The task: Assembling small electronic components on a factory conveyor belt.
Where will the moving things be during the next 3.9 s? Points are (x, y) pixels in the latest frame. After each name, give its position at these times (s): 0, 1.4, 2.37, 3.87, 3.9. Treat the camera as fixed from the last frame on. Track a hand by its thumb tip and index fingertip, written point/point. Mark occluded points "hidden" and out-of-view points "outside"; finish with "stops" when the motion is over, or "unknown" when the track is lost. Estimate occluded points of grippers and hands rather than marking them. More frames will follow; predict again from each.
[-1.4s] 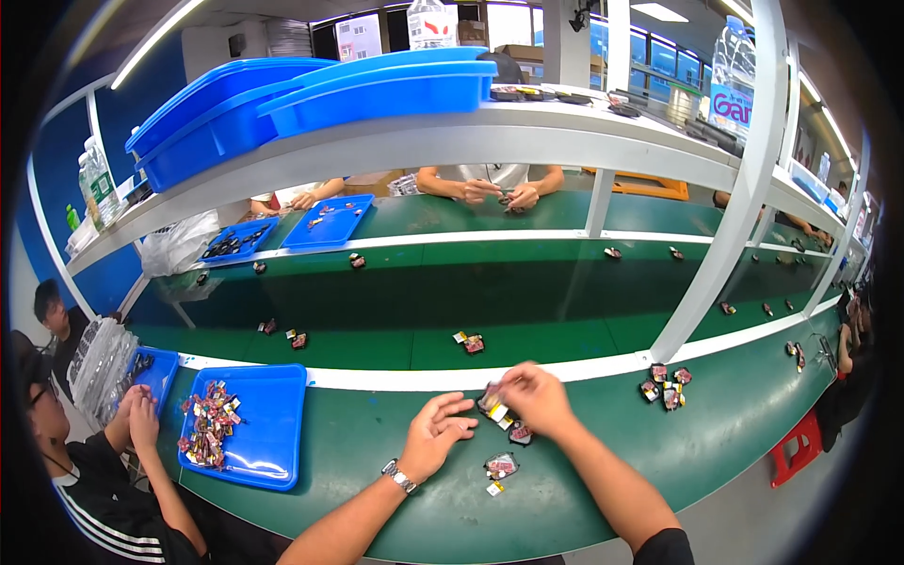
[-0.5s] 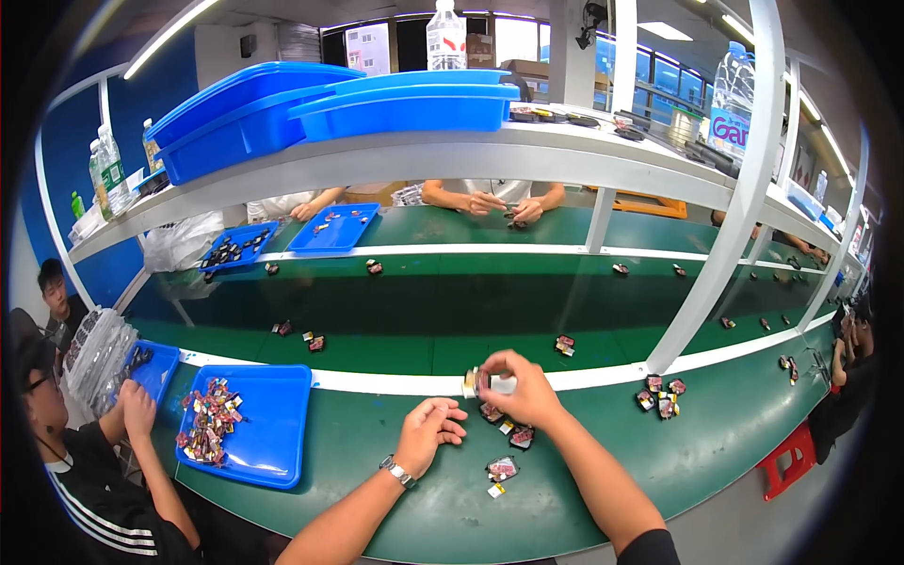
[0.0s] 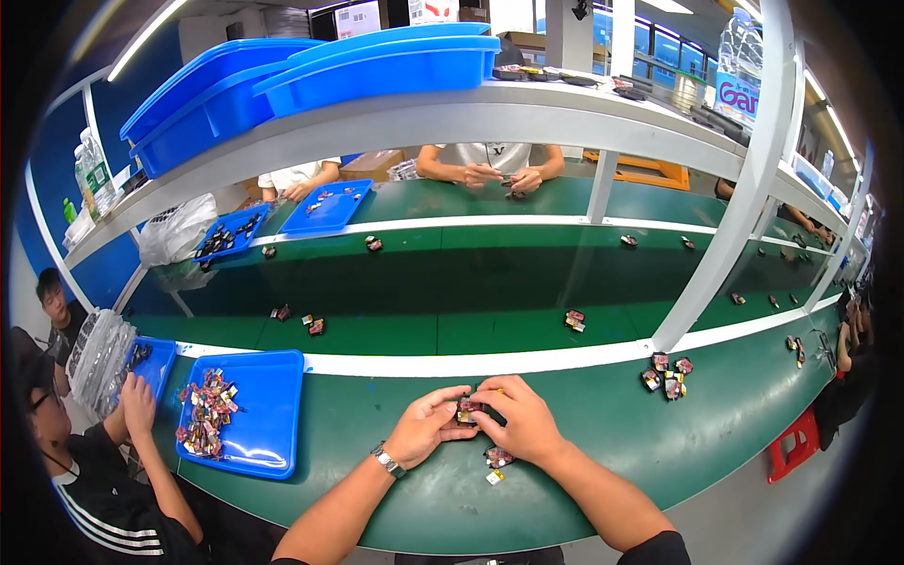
right hand: (480, 419)/(475, 402) (472, 428)/(475, 421) (466, 421)/(463, 409) (474, 417)/(467, 405) (475, 417)/(469, 405)

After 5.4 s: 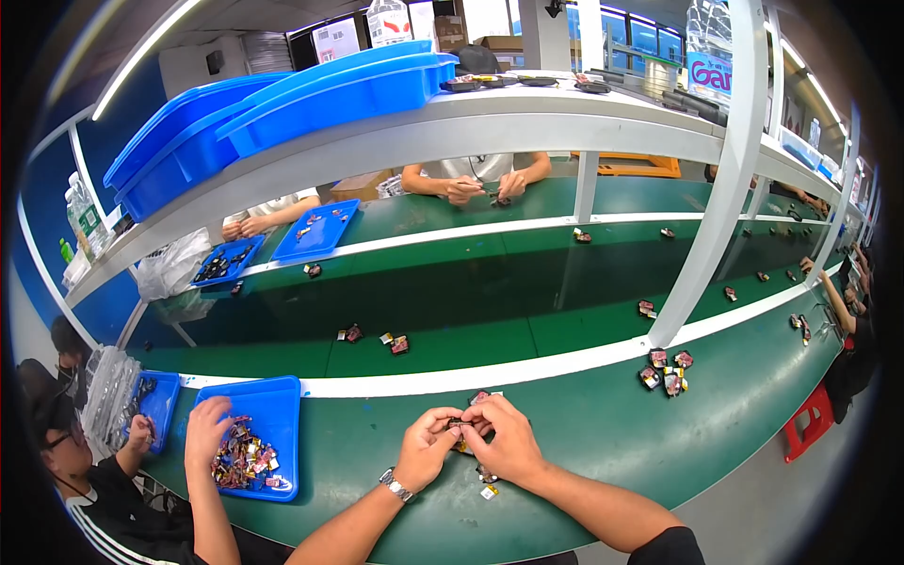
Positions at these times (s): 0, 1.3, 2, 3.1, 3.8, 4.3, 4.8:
black module with red circuit board and battery: (460, 429) (647, 314) stops
black module with red circuit board and battery: (398, 343) (425, 339) (460, 433) (464, 428) stops
left hand: (458, 429)/(461, 414) (444, 408)/(448, 400) (448, 415)/(468, 416) (455, 429)/(466, 412) (446, 421)/(459, 413) (445, 421)/(454, 412) (444, 423)/(451, 413)
right hand: (467, 427)/(469, 419) (421, 350)/(444, 329) (478, 439)/(462, 416) (468, 439)/(468, 432) (465, 436)/(461, 426) (460, 438)/(452, 423) (462, 436)/(454, 424)

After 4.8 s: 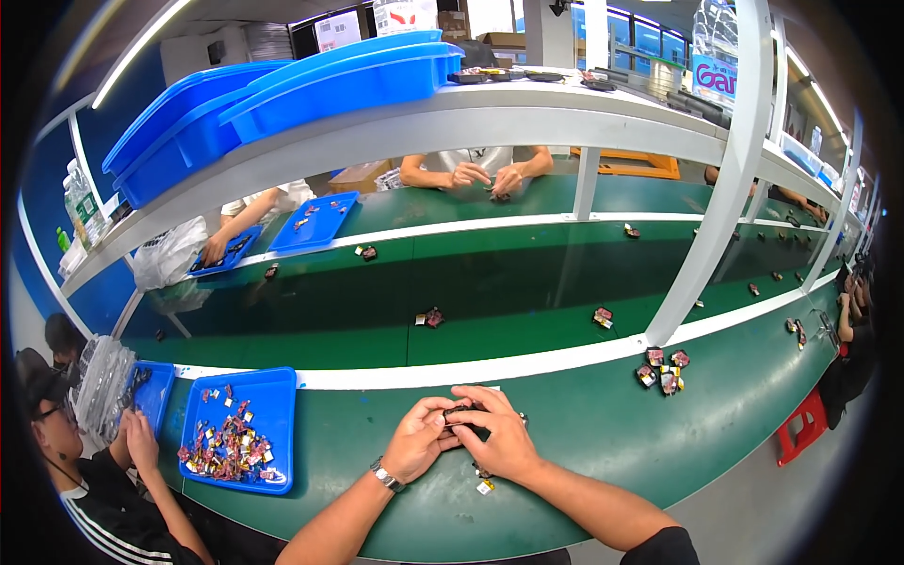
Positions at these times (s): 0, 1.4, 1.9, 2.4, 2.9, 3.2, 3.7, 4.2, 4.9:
black module with red circuit board and battery: (459, 415) (452, 421) (450, 422) (454, 422) (451, 418) (452, 420) (453, 421) (465, 423) (561, 329)
black module with red circuit board and battery: (431, 318) (431, 318) (431, 318) (431, 318) (431, 318) (431, 318) (431, 318) (431, 318) (517, 309)
right hand: (458, 430)/(451, 417) (463, 421)/(465, 413) (463, 419)/(464, 406) (464, 421)/(462, 410) (464, 428)/(461, 412) (464, 427)/(462, 414) (462, 426)/(460, 415) (462, 414)/(463, 401) (523, 318)/(539, 293)

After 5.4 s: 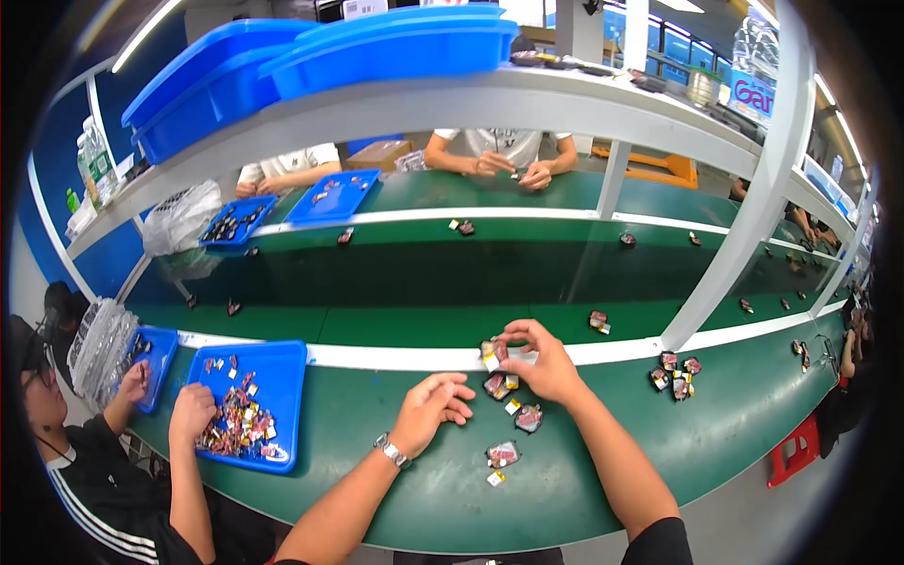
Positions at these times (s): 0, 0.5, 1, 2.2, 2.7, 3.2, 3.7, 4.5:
black module with red circuit board and battery: (494, 352) (455, 407) (476, 403) (493, 400) (492, 402) (496, 401) (500, 400) (486, 405)
left hand: (447, 387)/(463, 384) (464, 399)/(480, 390) (469, 413)/(479, 391) (463, 409)/(471, 393) (462, 407)/(470, 393) (456, 402)/(464, 390) (460, 406)/(467, 392) (461, 401)/(471, 386)
right hand: (504, 365)/(509, 332) (494, 422)/(483, 405) (484, 419)/(483, 412) (478, 419)/(472, 407) (477, 419)/(471, 406) (474, 419)/(469, 404) (477, 417)/(471, 405) (482, 412)/(478, 402)

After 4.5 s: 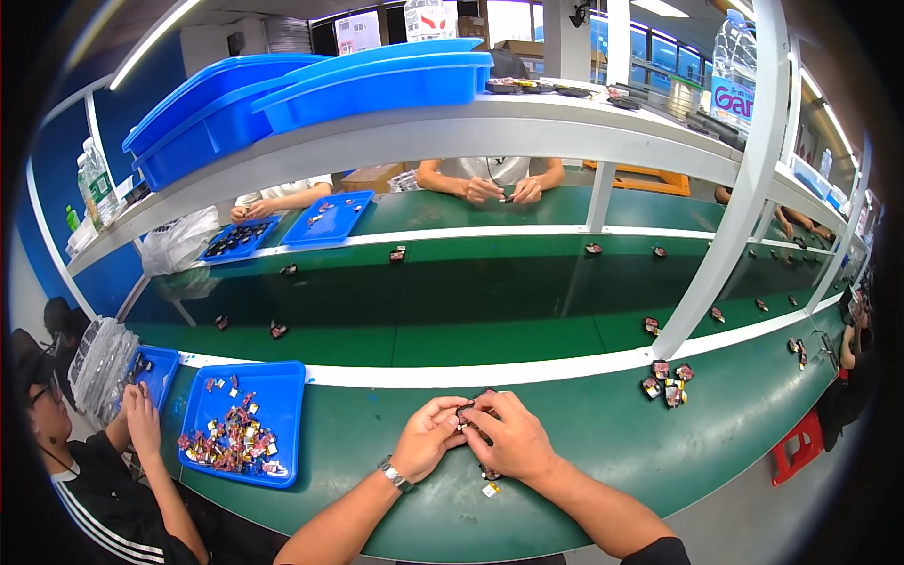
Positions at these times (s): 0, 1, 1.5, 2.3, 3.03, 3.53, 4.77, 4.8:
black module with red circuit board and battery: (465, 418) (466, 418) (464, 421) (467, 425) (468, 400) (458, 412) (529, 338) (537, 336)
left hand: (453, 417)/(463, 403) (455, 419)/(464, 406) (456, 416)/(461, 405) (460, 423)/(463, 409) (451, 412)/(455, 392) (455, 416)/(459, 397) (434, 401)/(434, 385) (434, 399)/(435, 385)
right hand: (473, 427)/(468, 417) (471, 429)/(471, 423) (472, 423)/(473, 409) (470, 424)/(474, 417) (488, 389)/(487, 383) (468, 415)/(466, 406) (524, 336)/(526, 334) (536, 332)/(539, 330)

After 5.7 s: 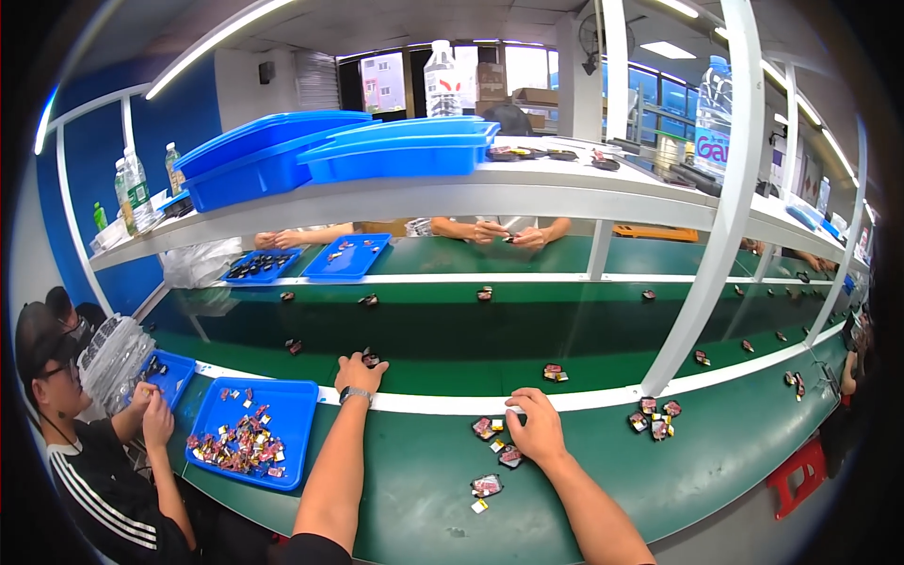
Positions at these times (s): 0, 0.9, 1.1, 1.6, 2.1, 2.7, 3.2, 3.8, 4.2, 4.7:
black module with red circuit board and battery: (370, 359) (435, 446) (440, 444) (445, 440) (446, 438) (449, 432) (448, 431) (433, 440) (432, 428) (450, 428)
left hand: (384, 365)/(360, 360) (456, 469)/(456, 433) (456, 465)/(462, 436) (454, 453)/(466, 436) (454, 457)/(464, 436) (447, 452)/(460, 437) (448, 451)/(459, 437) (454, 450)/(466, 435) (445, 446)/(455, 431) (444, 446)/(455, 432)
right hand: (511, 414)/(511, 406) (468, 457)/(459, 442) (471, 457)/(464, 444) (471, 460)/(470, 451) (467, 458)/(468, 451) (461, 458)/(460, 451) (458, 461)/(454, 449) (467, 459)/(461, 450) (457, 457)/(449, 442) (468, 453)/(465, 442)

